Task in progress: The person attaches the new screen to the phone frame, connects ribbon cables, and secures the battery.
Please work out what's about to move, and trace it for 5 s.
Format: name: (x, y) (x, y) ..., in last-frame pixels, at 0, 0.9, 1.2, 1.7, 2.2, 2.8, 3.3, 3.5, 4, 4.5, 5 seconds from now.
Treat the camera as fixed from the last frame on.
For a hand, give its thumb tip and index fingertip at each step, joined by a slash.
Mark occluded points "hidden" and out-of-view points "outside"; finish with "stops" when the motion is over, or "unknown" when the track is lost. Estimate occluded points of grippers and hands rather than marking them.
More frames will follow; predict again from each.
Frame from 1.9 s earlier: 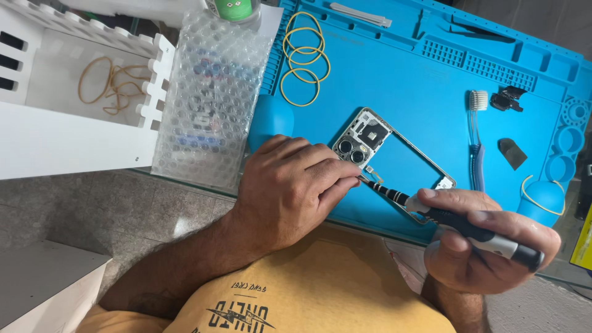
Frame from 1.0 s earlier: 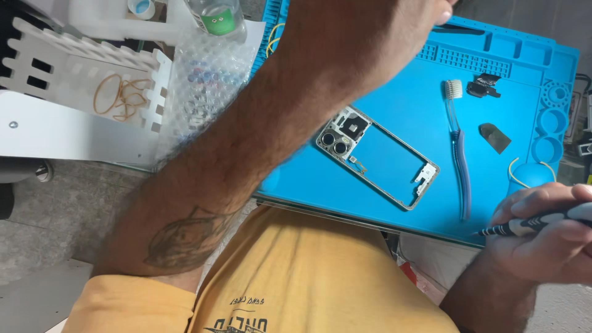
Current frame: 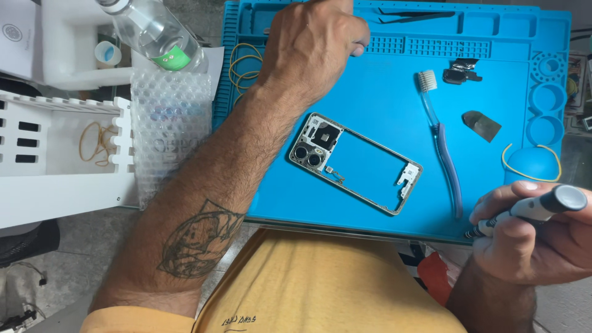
black and white precision screwdriver: (523, 211) (495, 188) (426, 169) (416, 167) (413, 168) (411, 168) (410, 168) (409, 167) (406, 167) (408, 167) (437, 158)
left hand: (367, 41)/(365, 45) (366, 96)/(356, 84) (357, 133)/(358, 98) (368, 129)/(365, 99) (366, 127)/(362, 100) (371, 123)/(361, 98) (374, 121)/(357, 103) (373, 121)/(356, 105) (375, 118)/(355, 104) stops
right hand: (516, 228)/(535, 201) (516, 215)/(540, 180) (419, 176)/(461, 165) (407, 172)/(446, 162) (406, 178)/(447, 163) (407, 179)/(452, 164) (406, 181)/(448, 163) (404, 179)/(447, 162) (399, 181)/(444, 162) (404, 182)/(452, 164) (452, 184)/(478, 146)

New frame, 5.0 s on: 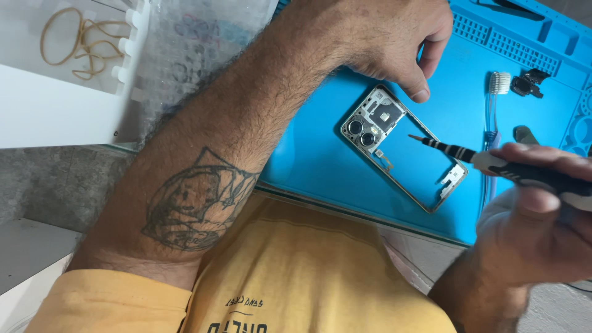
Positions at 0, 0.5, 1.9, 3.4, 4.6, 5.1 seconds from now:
black and white precision screwdriver: (513, 170) (504, 136) (494, 136) stops
left hand: (431, 106)/(413, 88) (416, 144)/(418, 82) (408, 143)/(420, 83) (410, 148)/(426, 88) stops
right hand: (540, 203)/(555, 167) (513, 143)/(519, 115) (472, 147)/(505, 115) (478, 149)/(514, 118) (485, 150)/(513, 117) (485, 151)/(515, 117)

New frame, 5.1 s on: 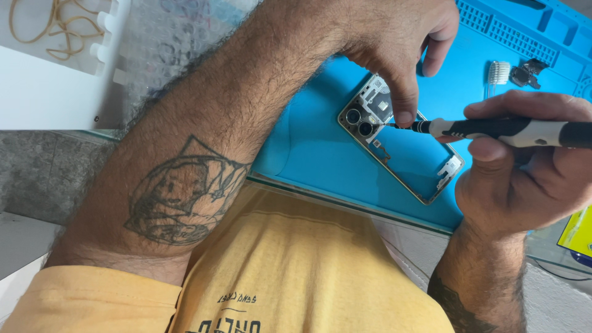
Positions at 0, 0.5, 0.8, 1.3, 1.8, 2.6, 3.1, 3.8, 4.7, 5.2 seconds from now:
phone frame with camera lenses: (401, 138) (401, 138) (401, 138) (401, 138) (401, 138) (401, 138) (401, 138) (405, 151) (507, 106) (431, 134)
black and white precision screwdriver: (495, 130) (494, 128) (494, 129) (494, 129) (494, 129) (493, 129) (515, 134) outside outside (482, 223)
left hand: (410, 140)/(425, 77) (408, 140)/(425, 76) (409, 139)/(425, 79) (409, 139)/(424, 78) (410, 138)/(425, 79) (410, 138)/(423, 78) (403, 133)/(427, 78) (368, 124)/(403, 110) (478, 36)/(545, 42) (357, 155)/(455, 61)
right hand: (487, 141)/(517, 107) (484, 137)/(515, 108) (485, 140)/(517, 108) (485, 140)/(518, 106) (482, 140)/(514, 107) (484, 141)/(514, 107) (514, 153)/(527, 106) outside (544, 145)/(558, 155) (477, 202)/(480, 179)

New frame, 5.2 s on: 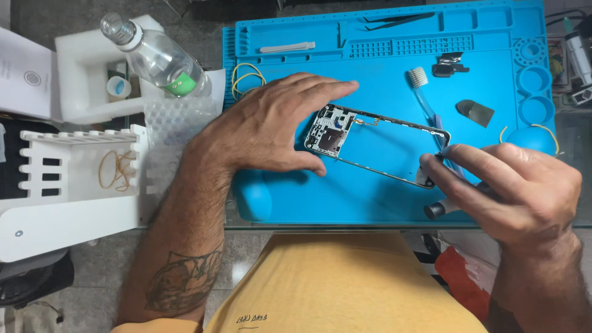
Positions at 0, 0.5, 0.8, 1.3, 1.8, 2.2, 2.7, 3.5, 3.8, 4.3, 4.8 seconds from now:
phone frame with camera lenses: (377, 145) (371, 148) (371, 146) (371, 146) (370, 146) (369, 145) (369, 144) (369, 144) (378, 128) (384, 121) (384, 127)
black and white precision screwdriver: (446, 206) (440, 200) (442, 197) (439, 195) (441, 193) (440, 193) (440, 193) (441, 191) (478, 176) (475, 175) (462, 192)
left hand: (322, 184)/(354, 91) (322, 173)/(336, 128) (324, 175)/(334, 138) (327, 179)/(331, 146) (326, 168)/(333, 146) (327, 169)/(334, 147) (307, 176)/(316, 124) (312, 160)/(313, 139) (321, 140)/(316, 125) (315, 169)/(322, 99) (316, 156)/(326, 90)
right hand: (433, 189)/(428, 168) (424, 182)/(421, 163) (428, 175)/(422, 158) (428, 172)/(419, 157) (426, 176)/(422, 154) (426, 174)/(422, 155) (429, 173)/(425, 153) (431, 171)/(425, 151) (449, 157)/(450, 133) (453, 153)/(456, 125) (452, 166)/(449, 143)

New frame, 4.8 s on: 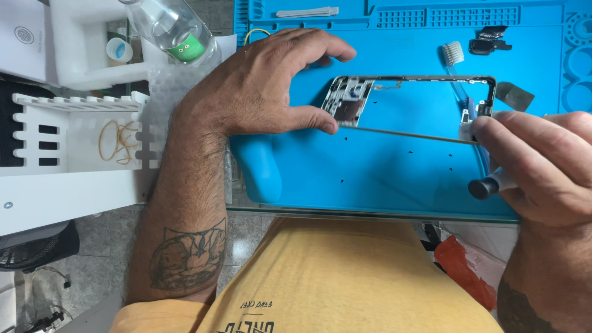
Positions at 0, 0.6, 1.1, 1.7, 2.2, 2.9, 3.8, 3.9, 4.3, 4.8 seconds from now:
phone frame with camera lenses: (407, 108) (411, 87) (411, 92) (416, 53) (414, 61) (411, 64) (412, 66) (411, 64) (416, 58) (422, 52)
black and white precision screwdriver: (492, 183) (513, 176) (496, 162) (576, 12) (560, 20) (556, 25) (566, 26) (566, 27) (569, 29) (525, 91)
left hand: (335, 136)/(352, 62) (345, 145)/(369, 36) (344, 127)/(367, 37) (321, 55)/(337, 16) (334, 62)/(341, 27) (339, 62)/(345, 31) (337, 76)/(333, 76) (337, 70)/(331, 68) (345, 62)/(320, 42) (340, 58)/(319, 57)
right hand: (483, 155)/(482, 129) (491, 142)/(497, 105) (482, 133)/(475, 105) (511, 29)/(510, 33) (501, 40)/(502, 46) (501, 41)/(498, 43) (506, 42)/(504, 51) (507, 39)/(503, 51) (516, 35)/(512, 41) (518, 37)/(516, 37)

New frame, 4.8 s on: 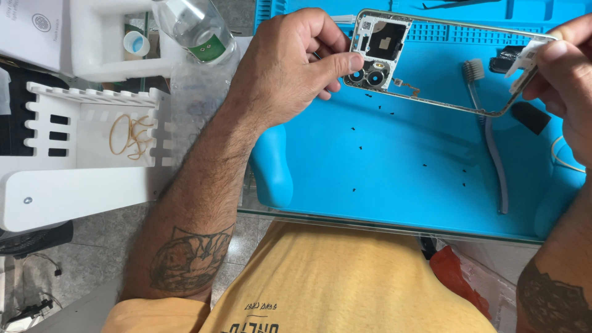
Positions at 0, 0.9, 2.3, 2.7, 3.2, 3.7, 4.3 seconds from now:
phone frame with camera lenses: (444, 64) (371, 136) (315, 141) stops
black and white precision screwdriver: (544, 110) (465, 209) (528, 141) (531, 136) (529, 142) (528, 145) (525, 144)
left hand: (365, 65)/(343, 63) (341, 62)/(336, 65) (345, 61)/(337, 59) (388, 35)/(375, 35) (430, 28)/(416, 27) (430, 6)/(420, 26) (436, 33)/(430, 22)
right hand: (540, 55)/(536, 55) (418, 217)/(423, 217) (515, 151)/(530, 119) (531, 147)/(536, 122) (533, 154)/(534, 132) (532, 155)/(536, 132) (532, 153)/(530, 133)

